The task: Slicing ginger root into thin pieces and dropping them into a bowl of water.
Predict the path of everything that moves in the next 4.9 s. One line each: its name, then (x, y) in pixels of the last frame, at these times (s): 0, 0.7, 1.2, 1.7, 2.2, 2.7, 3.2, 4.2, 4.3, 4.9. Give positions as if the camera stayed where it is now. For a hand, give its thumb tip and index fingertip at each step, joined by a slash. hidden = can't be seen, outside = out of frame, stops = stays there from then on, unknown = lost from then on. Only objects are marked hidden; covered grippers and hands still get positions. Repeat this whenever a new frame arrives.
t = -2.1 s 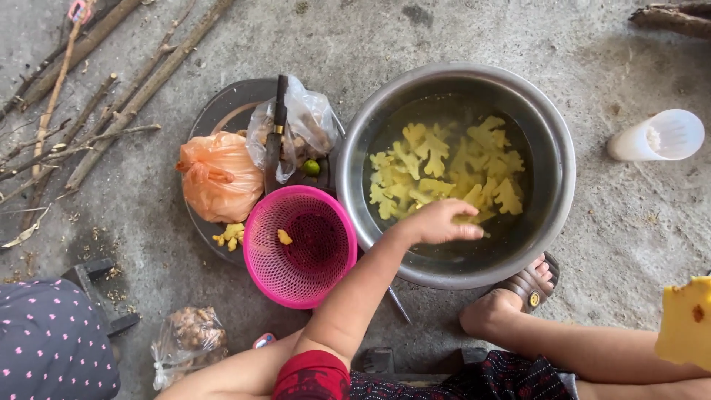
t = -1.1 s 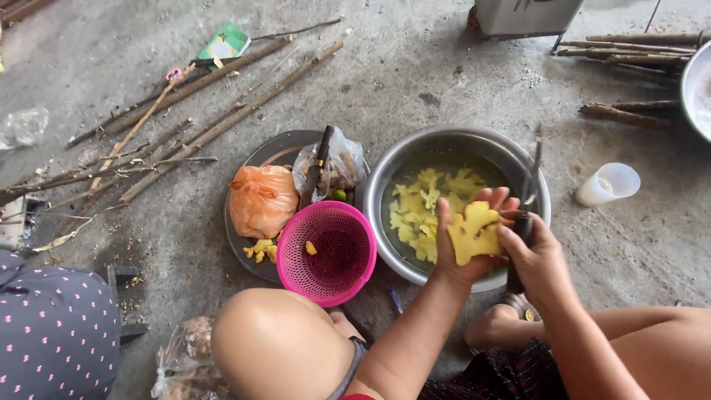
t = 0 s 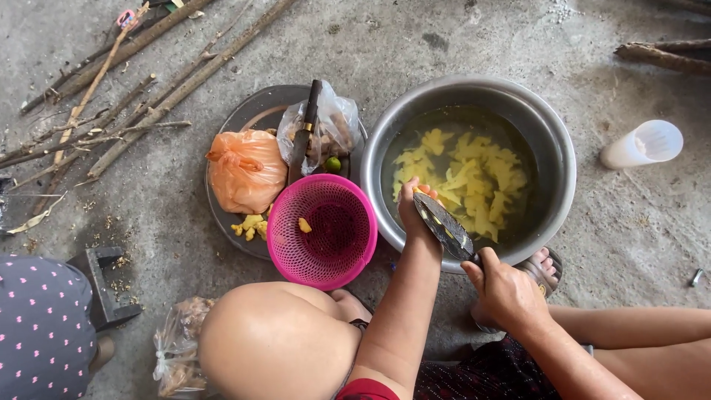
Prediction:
large peeled yellow ginger piece: (429, 198) (438, 206) (441, 208) (436, 205) (451, 216) (429, 208) (441, 219) (444, 221) (442, 222) (432, 215)
left hand: (412, 182)/(416, 181) (416, 189)/(421, 185) (423, 190)/(432, 183) (416, 186)/(426, 173) (434, 197)/(448, 183) (414, 185)/(425, 171) (429, 194)/(442, 180) (431, 198)/(449, 192) (428, 196)/(445, 189) (418, 189)/(430, 182)
right hand: (469, 267)/(489, 270) (467, 262)/(488, 270) (464, 261)/(483, 264) (465, 262)/(484, 266) (465, 258)/(484, 261) (461, 260)/(481, 265) (463, 254)/(480, 258) stops

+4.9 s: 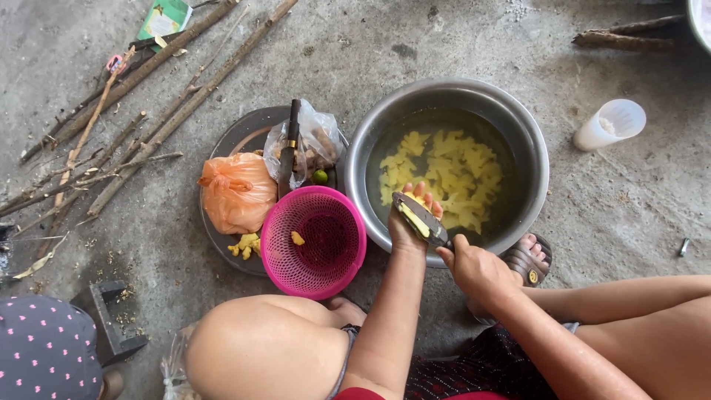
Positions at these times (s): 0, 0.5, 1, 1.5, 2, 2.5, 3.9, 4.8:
black-handled slicing knife: (430, 227) (432, 225) (429, 224) (430, 226) (431, 229) (427, 228) (438, 214) (426, 224)
left hand: (400, 193)/(410, 186) (408, 197)/(421, 190) (393, 192)/(404, 183) (399, 196)/(416, 189) (406, 204)/(420, 202) (392, 191)/(403, 191) (417, 200)/(416, 193) (390, 199)/(397, 185)
right hand: (444, 249)/(464, 254) (444, 248)/(464, 252) (440, 252)/(460, 256) (441, 250)/(462, 255) (439, 251)/(458, 257) (439, 253)/(457, 257) (446, 237)/(462, 246) (434, 250)/(450, 250)

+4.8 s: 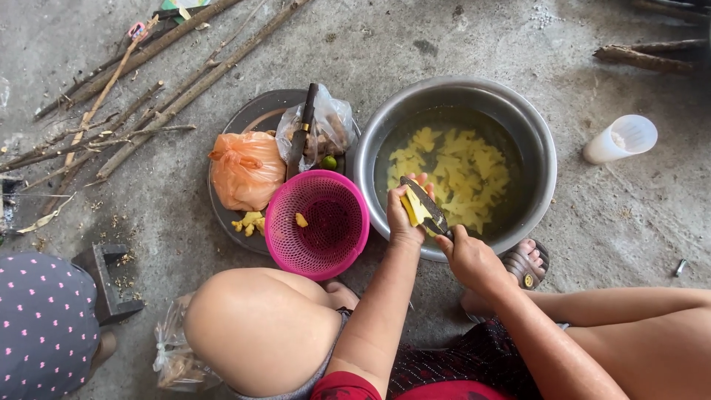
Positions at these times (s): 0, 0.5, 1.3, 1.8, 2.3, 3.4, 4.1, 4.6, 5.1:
large peeled yellow ginger piece: (416, 207) (415, 210) (409, 217) (418, 221) (417, 222) (439, 197) (428, 206) stops
black-handled slicing knife: (433, 213) (434, 215) (425, 223) (428, 219) (429, 217) (450, 205) (439, 202) stops
left hand: (401, 186)/(409, 173) (402, 189)/(416, 181) (375, 185)/(416, 180) (405, 189)/(425, 196) (392, 182)/(424, 183) (413, 175)/(427, 177) (416, 187)/(420, 180) (407, 188)/(413, 176) (406, 187)/(413, 175)
right hand: (439, 239)/(454, 242) (440, 239)/(456, 243) (435, 253)/(449, 251) (438, 248)/(456, 248) (436, 249)/(455, 250) (449, 232)/(463, 239) stops

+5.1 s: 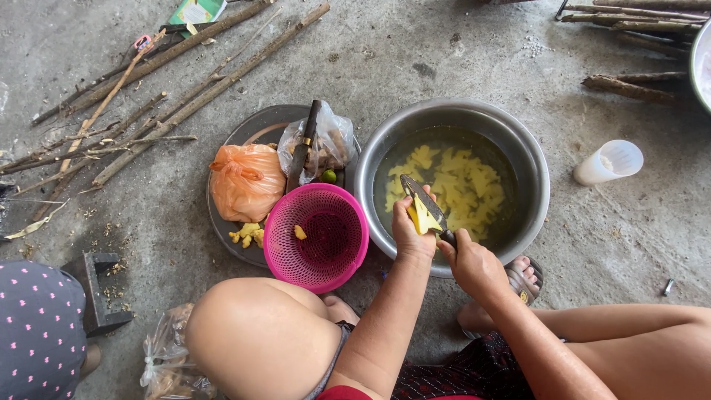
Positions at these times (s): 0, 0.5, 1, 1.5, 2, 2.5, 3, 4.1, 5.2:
left hand: (405, 199)/(412, 188) (398, 183)/(426, 184) (402, 186)/(425, 185) (407, 185)/(427, 191) (416, 194)/(423, 188) (404, 197)/(412, 184) (405, 202)/(420, 191) (401, 187)/(423, 186) (412, 190)/(428, 188)

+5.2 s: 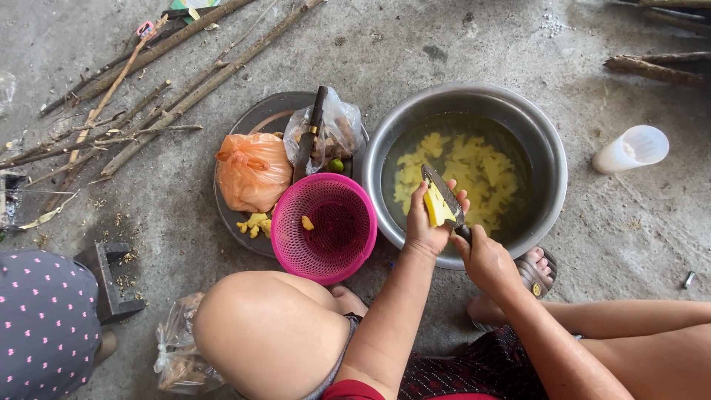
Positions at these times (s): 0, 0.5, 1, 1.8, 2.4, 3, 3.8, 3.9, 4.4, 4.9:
left hand: (419, 181)/(436, 179) (419, 187)/(425, 176) (417, 189)/(423, 173) (446, 205)/(441, 177) (417, 187)/(433, 177) (424, 182)/(432, 176) (432, 182)/(436, 177) (438, 184)/(437, 176) (412, 184)/(426, 178) (404, 174)/(421, 173)

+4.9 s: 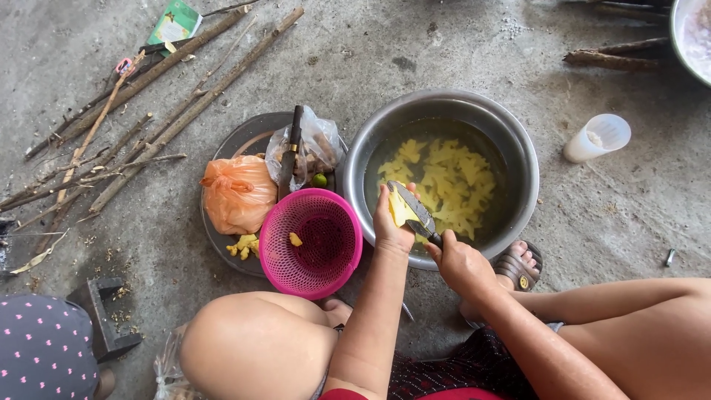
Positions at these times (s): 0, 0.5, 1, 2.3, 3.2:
large peeled yellow ginger piece: (401, 208) (400, 202) (393, 217) (402, 226) (447, 117)
black-handled slicing knife: (421, 217) (420, 214) (410, 225) (414, 224) (451, 124)
left hand: (379, 184)/(396, 181) (366, 179)/(395, 183) (365, 193)/(390, 189) (392, 213)/(411, 210) (510, 237)/(510, 227)
right hand: (428, 246)/(447, 249) (426, 244)/(443, 249) (420, 252)/(437, 255) (423, 251)/(440, 253) (447, 146)/(449, 163)

